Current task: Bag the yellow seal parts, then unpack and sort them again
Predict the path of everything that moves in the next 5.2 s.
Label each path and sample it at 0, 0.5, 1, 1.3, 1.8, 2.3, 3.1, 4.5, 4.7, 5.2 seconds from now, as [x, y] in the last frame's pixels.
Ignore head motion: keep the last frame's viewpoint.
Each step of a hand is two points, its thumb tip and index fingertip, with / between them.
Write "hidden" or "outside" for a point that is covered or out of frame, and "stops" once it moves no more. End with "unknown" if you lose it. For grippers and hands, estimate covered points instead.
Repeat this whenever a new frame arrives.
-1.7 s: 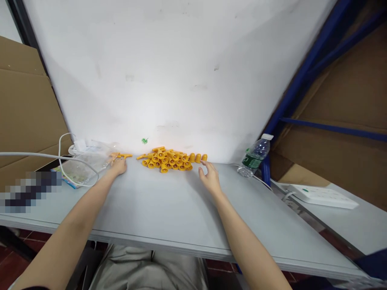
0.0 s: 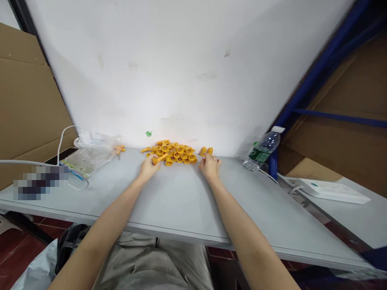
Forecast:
yellow plastic sleeve: [203, 160] [203, 164] [186, 160] [183, 158] [181, 158] [175, 158] stops
right hand: [204, 159]/[201, 155] [199, 165]/[201, 163] [188, 163]/[185, 157] [185, 161]/[181, 155] [184, 161]/[179, 154] [176, 157]/[177, 154] [178, 162]/[178, 159] [179, 157]/[177, 161] [177, 161]/[177, 157] [177, 164]/[177, 158]

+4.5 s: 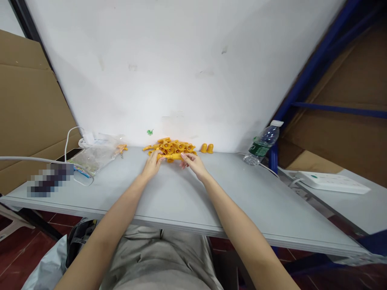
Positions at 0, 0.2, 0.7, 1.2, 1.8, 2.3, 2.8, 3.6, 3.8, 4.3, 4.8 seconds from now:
yellow T-handle corkscrew: [163, 157] [163, 157] [163, 157] [164, 156] [164, 157] [173, 135] [150, 137] hidden hidden hidden hidden
yellow plastic sleeve: [175, 157] [177, 156] [178, 156] [177, 157] [175, 157] [185, 142] [156, 143] hidden hidden hidden hidden
yellow T-handle corkscrew: hidden hidden hidden hidden hidden hidden hidden hidden [122, 148] [123, 147] [132, 148]
left hand: [163, 157]/[162, 154] [162, 157]/[162, 154] [162, 156]/[163, 153] [165, 157]/[164, 153] [165, 157]/[163, 154] [138, 150]/[139, 148] [135, 155]/[137, 152] [132, 153]/[129, 149] [125, 154]/[121, 151] [122, 152]/[122, 151] [128, 153]/[128, 149]
right hand: [180, 153]/[179, 157] [178, 157]/[178, 153] [178, 159]/[179, 154] [181, 149]/[184, 163] [178, 153]/[178, 156] [186, 140]/[189, 142] [155, 146]/[149, 143] [157, 152]/[153, 145] [178, 154]/[173, 148] [197, 156]/[193, 151] [197, 156]/[193, 152]

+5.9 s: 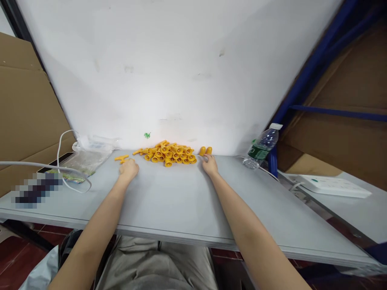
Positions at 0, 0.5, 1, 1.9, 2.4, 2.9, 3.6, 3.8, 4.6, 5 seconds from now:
yellow T-handle corkscrew: hidden [135, 168] [135, 158] [154, 159] [154, 159] [156, 161] stops
yellow plastic sleeve: [203, 151] [203, 151] [204, 156] [173, 160] [172, 159] [169, 161] stops
left hand: [134, 164]/[133, 164] [129, 166]/[135, 162] [132, 160]/[137, 156] [150, 162]/[151, 157] [150, 162]/[152, 156] [153, 163]/[154, 157] stops
right hand: [204, 161]/[202, 155] [199, 155]/[199, 153] [200, 161]/[200, 157] [178, 163]/[174, 156] [175, 162]/[171, 154] [173, 158]/[171, 155] [174, 161]/[177, 162] [176, 154]/[181, 166] [175, 155]/[174, 162] [175, 154]/[180, 164]

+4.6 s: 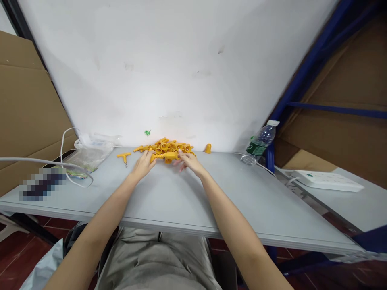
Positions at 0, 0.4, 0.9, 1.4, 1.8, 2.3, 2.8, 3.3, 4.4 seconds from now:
left hand: [155, 159]/[156, 154] [155, 160]/[156, 155] [157, 159]/[156, 154] [157, 159]/[156, 154] [158, 160]/[156, 154] [158, 159]/[156, 155] [160, 155]/[158, 161] [154, 149]/[153, 157] [150, 150]/[150, 157]
right hand: [175, 151]/[174, 158] [174, 150]/[179, 160] [173, 159]/[171, 149] [174, 158]/[172, 150] [174, 156]/[175, 155] [173, 153]/[177, 158] [174, 152]/[177, 159] [167, 150]/[171, 157] [158, 159]/[167, 161]

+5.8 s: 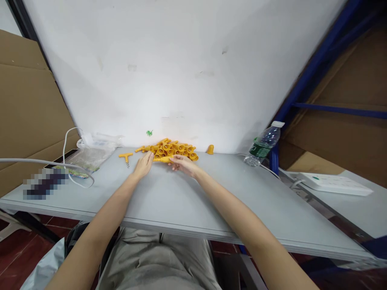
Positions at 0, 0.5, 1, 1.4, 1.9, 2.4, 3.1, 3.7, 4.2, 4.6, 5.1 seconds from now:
yellow T-handle corkscrew: [156, 160] [156, 162] [156, 162] [156, 162] [156, 161] [153, 134] hidden hidden hidden hidden hidden
yellow plastic sleeve: [166, 160] [168, 163] [168, 163] [167, 162] [167, 163] [161, 142] hidden hidden hidden hidden hidden
yellow T-handle corkscrew: [126, 157] [126, 157] [126, 157] [126, 157] [126, 157] [128, 155] [130, 153] [127, 156] [137, 162] [138, 163] [143, 156]
left hand: [153, 154]/[153, 160] [156, 159]/[155, 161] [156, 161]/[155, 161] [155, 160]/[154, 161] [152, 156]/[154, 157] [124, 149]/[127, 147] [125, 149]/[127, 151] [132, 164]/[133, 159] [136, 162]/[137, 162] [132, 165]/[135, 161] [139, 160]/[142, 155]
right hand: [168, 159]/[170, 160] [171, 161]/[171, 164] [172, 161]/[171, 164] [171, 160]/[172, 165] [168, 158]/[169, 162] [159, 145]/[157, 140] [172, 140]/[171, 131] [207, 154]/[208, 152] [206, 153]/[207, 151] [207, 159]/[208, 156] [211, 151]/[215, 145]

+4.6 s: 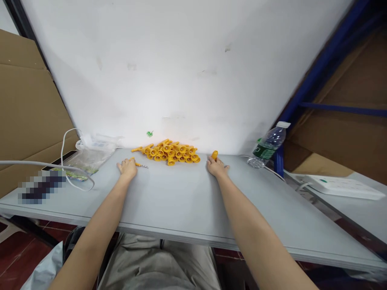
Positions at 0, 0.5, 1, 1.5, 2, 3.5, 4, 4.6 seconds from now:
yellow T-handle corkscrew: [137, 164] [143, 158] [155, 157] [156, 158] [156, 158] [166, 156] stops
yellow plastic sleeve: [215, 155] [216, 150] [176, 157] [174, 159] [180, 157] stops
left hand: [131, 166]/[135, 162] [138, 161]/[142, 156] [149, 159]/[152, 153] [150, 160]/[153, 154] [150, 159]/[153, 153] [162, 158]/[165, 152] stops
right hand: [209, 160]/[209, 157] [212, 152]/[216, 146] [177, 162]/[177, 153] [176, 163]/[175, 154] [182, 160]/[181, 151] [186, 154]/[186, 164] [184, 155]/[180, 156] [187, 147]/[183, 164]

